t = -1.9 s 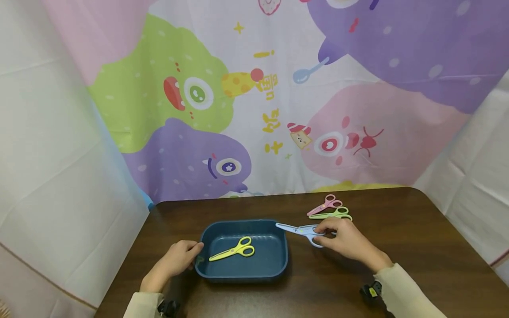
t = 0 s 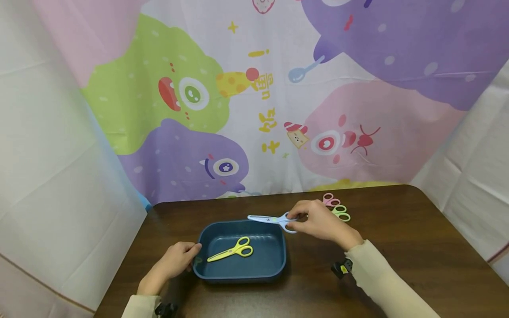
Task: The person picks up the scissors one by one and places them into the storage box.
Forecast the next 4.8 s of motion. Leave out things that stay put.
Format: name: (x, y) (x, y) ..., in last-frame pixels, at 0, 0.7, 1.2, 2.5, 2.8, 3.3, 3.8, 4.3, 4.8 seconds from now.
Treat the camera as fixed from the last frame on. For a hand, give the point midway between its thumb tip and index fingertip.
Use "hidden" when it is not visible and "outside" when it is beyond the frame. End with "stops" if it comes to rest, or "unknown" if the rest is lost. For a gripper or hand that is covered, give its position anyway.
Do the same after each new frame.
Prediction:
light blue scissors: (275, 220) (259, 220) (245, 225) (227, 236) (226, 237) (228, 245) stops
right hand: (283, 221) (266, 218) (252, 220) (235, 230) (233, 231) (232, 230) (230, 232) (234, 227) (246, 232)

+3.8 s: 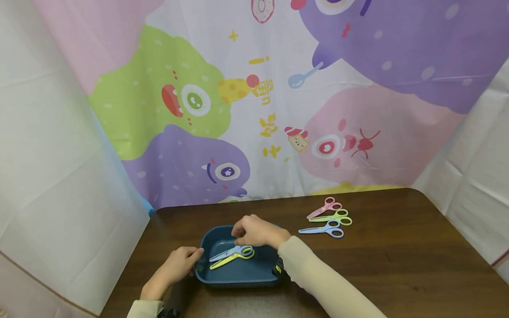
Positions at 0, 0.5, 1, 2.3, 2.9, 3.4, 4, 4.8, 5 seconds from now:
right hand: (232, 236) (236, 231) (248, 236) (292, 224) (308, 226) (321, 227) (332, 227) (327, 231) (326, 229)

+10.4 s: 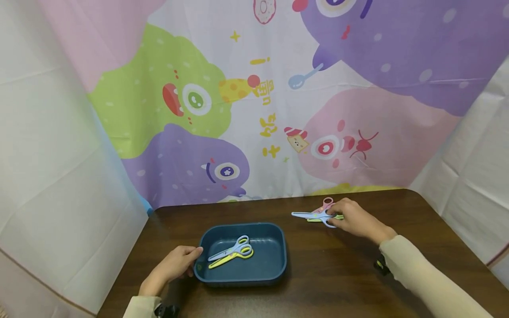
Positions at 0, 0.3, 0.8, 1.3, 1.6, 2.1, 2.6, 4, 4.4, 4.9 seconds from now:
light blue scissors: (318, 216) (316, 218) (313, 217) (304, 214) (298, 214) (289, 216) (279, 220) (261, 227) (251, 229) (244, 232)
right hand: (321, 216) (320, 218) (316, 216) (309, 213) (302, 213) (293, 216) (285, 218) (269, 222) (260, 223) (252, 226)

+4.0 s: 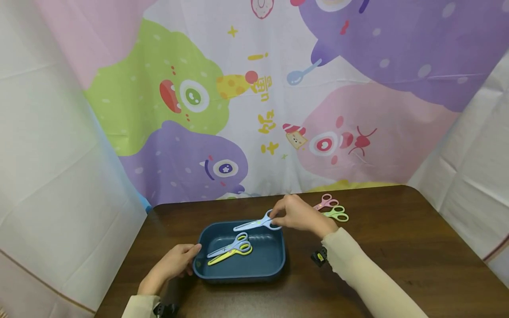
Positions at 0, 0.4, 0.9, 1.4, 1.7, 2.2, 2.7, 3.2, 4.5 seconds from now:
light blue scissors: (259, 223) (250, 225) (243, 229) (233, 233) (230, 234) (224, 240) (224, 246) (243, 265) (243, 265)
right hand: (267, 218) (258, 220) (251, 222) (242, 225) (236, 226) (231, 232) (230, 234) (229, 231) (255, 225)

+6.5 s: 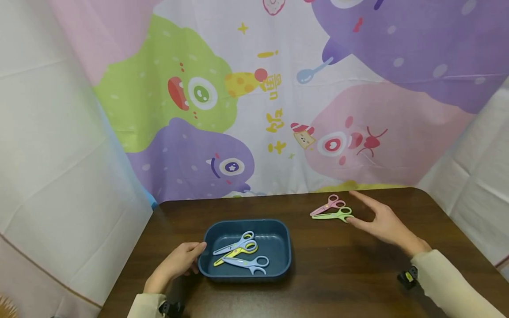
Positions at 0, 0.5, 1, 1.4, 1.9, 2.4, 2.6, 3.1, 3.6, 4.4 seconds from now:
right hand: (341, 203) (338, 204) (337, 206) (338, 210) (338, 212) (336, 214) (337, 214) (340, 215) (340, 216) (329, 214)

